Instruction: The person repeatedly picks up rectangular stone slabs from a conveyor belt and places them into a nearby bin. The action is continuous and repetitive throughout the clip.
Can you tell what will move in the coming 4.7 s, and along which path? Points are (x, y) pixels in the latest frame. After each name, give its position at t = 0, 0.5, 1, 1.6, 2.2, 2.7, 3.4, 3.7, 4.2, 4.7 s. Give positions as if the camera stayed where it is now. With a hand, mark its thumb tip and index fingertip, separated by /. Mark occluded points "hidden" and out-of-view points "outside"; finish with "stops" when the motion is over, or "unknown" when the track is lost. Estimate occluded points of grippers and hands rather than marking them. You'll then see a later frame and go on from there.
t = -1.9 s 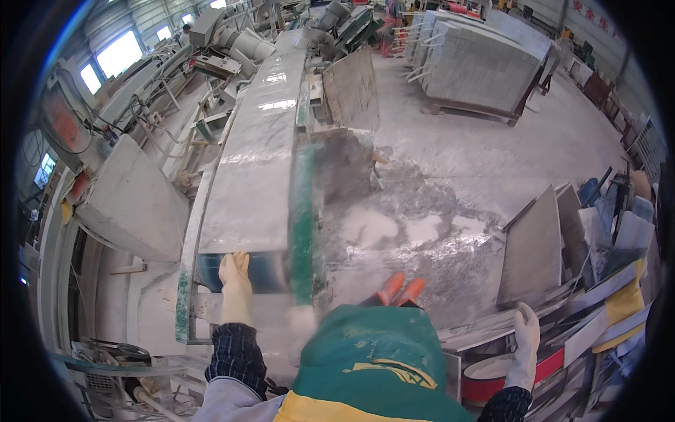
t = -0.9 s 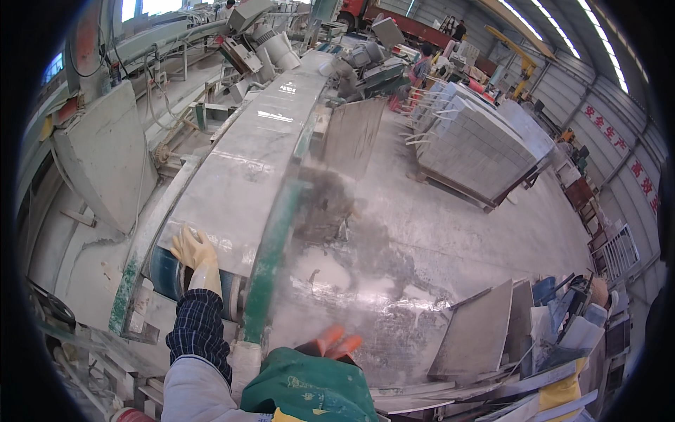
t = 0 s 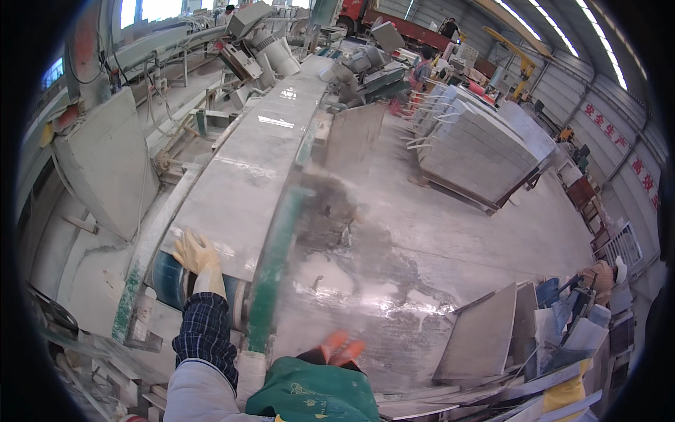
rectangular grey stone slab: (210, 249) (213, 245) (213, 242) (215, 238) (216, 237) (216, 237) (215, 235) (215, 235) (215, 235) hidden
rectangular grey stone slab: hidden hidden hidden hidden hidden hidden (292, 295) (210, 278) (204, 260) (203, 261)
left hand: (200, 237)/(186, 229) (219, 251)/(205, 239) (229, 253)/(219, 242) (230, 251)/(221, 239) (231, 249)/(222, 237) (229, 247)/(220, 235) (309, 318)/(316, 305) (201, 277)/(201, 271) (199, 263)/(194, 256) (201, 267)/(202, 272)
right hand: outside outside outside outside outside outside (332, 351)/(322, 320) (373, 333)/(379, 306) (455, 372)/(459, 364) (447, 378)/(452, 370)

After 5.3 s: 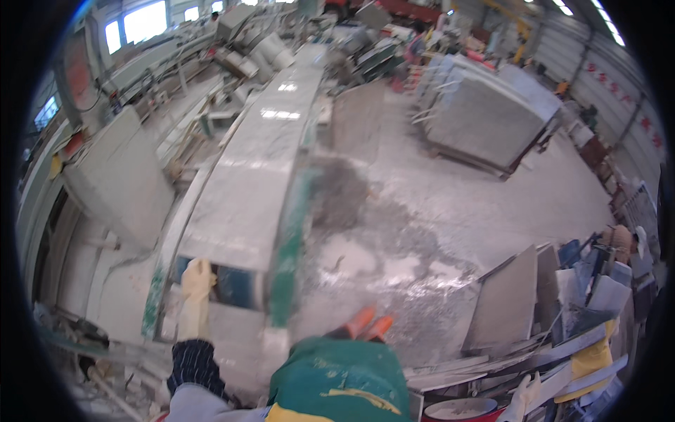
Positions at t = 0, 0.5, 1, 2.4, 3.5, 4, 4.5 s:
rectangular grey stone slab: (225, 251) (228, 243) (227, 240) (229, 236) (229, 233) stops
left hand: (207, 260)/(208, 265) (252, 245)/(244, 229) (255, 243)/(245, 224) (256, 238)/(248, 221) (259, 234)/(251, 217) (247, 232)/(242, 217) (318, 250)/(324, 245)
right hand: (530, 376)/(538, 373) (526, 396)/(528, 401) (528, 392)/(534, 393) (519, 396)/(524, 399) (504, 401)/(519, 406) (527, 395)/(527, 400) (520, 331)/(525, 327)

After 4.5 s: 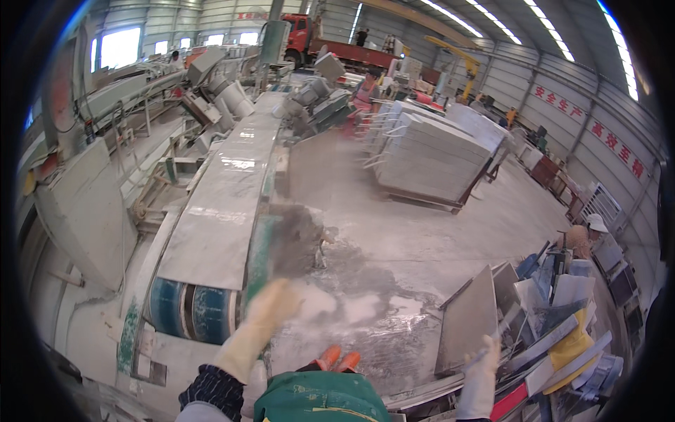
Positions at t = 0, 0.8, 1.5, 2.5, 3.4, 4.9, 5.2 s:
rectangular grey stone slab: hidden (193, 304) (193, 294) (195, 289) (195, 287) (197, 282) (197, 282)
left hand: (284, 287)/(289, 283) (190, 306)/(187, 301) (188, 290)/(188, 292) (194, 296)/(181, 282) (222, 281)/(201, 264) (226, 276)/(206, 260) unknown
right hand: (486, 339)/(490, 336) (375, 323)/(375, 303) (431, 351)/(433, 345) (516, 388)/(527, 386) (512, 394)/(522, 394) (507, 399)/(516, 399) (502, 401)/(512, 400)

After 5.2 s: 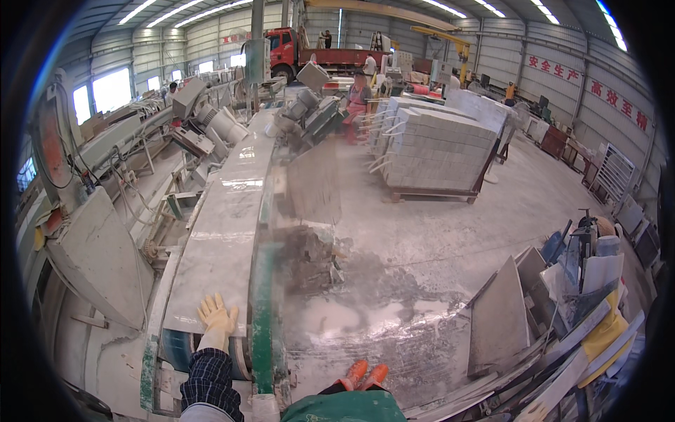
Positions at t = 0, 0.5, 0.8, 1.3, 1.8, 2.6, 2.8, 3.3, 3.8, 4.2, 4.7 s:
right hand: (535, 403)/(545, 401) (532, 405)/(544, 400) (525, 409)/(537, 407) (540, 393)/(553, 386) (548, 384)/(556, 384) (510, 415)/(528, 407) (528, 411)/(544, 394) (404, 363)/(412, 323) (374, 347)/(371, 318) (483, 347)/(488, 334) (470, 351)/(475, 337)

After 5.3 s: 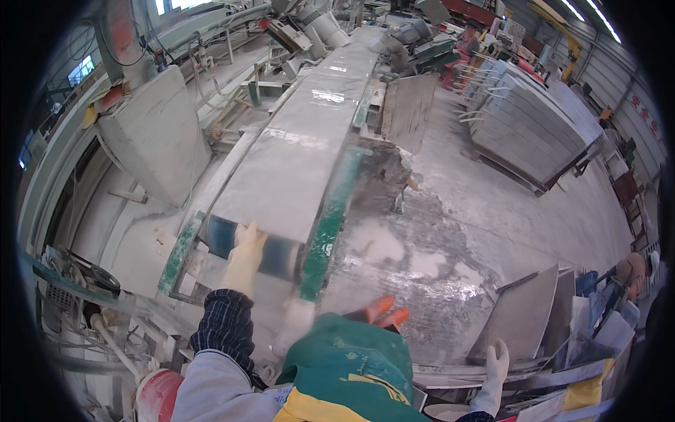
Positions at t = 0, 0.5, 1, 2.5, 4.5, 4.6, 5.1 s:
rectangular grey stone slab: (260, 215) (262, 213) (270, 201) stops
left hand: (258, 221)/(254, 221) (245, 227)/(242, 225) (347, 240)/(351, 223) (340, 245)/(347, 233) (348, 246)/(352, 237) (348, 235)/(347, 225) (383, 264)/(384, 258)
right hand: (492, 348)/(499, 340) (521, 393)/(533, 389) (525, 411)/(532, 412) (504, 417)/(514, 418) (522, 410)/(534, 409) (525, 406)/(537, 403) (428, 308)/(432, 267)

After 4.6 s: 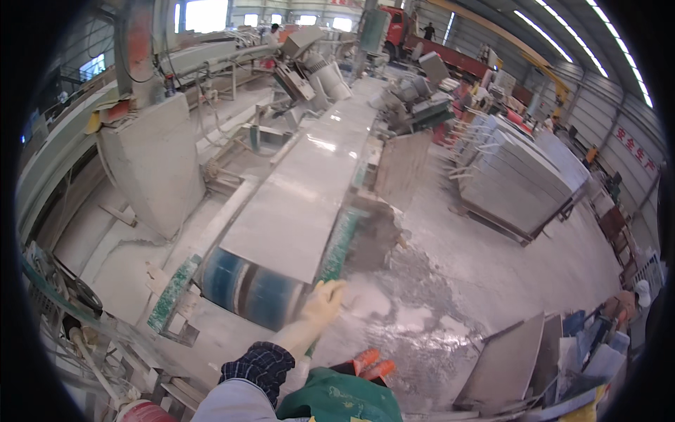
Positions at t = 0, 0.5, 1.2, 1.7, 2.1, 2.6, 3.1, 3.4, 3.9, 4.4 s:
rectangular grey stone slab: hidden (399, 303) (249, 278) (249, 272) (248, 269) (252, 269) (261, 267) stops
left hand: (342, 293)/(342, 283) (379, 323)/(379, 317) (240, 281)/(233, 273) (242, 273)/(239, 270) (242, 270)/(238, 270) (246, 270)/(247, 278) (260, 278)/(260, 274) (347, 296)/(349, 274) (339, 295)/(339, 273) (340, 296)/(339, 276)
right hand: outside (421, 363)/(426, 326) (500, 375)/(512, 365) outside/(520, 420) outside outside outside outside outside outside

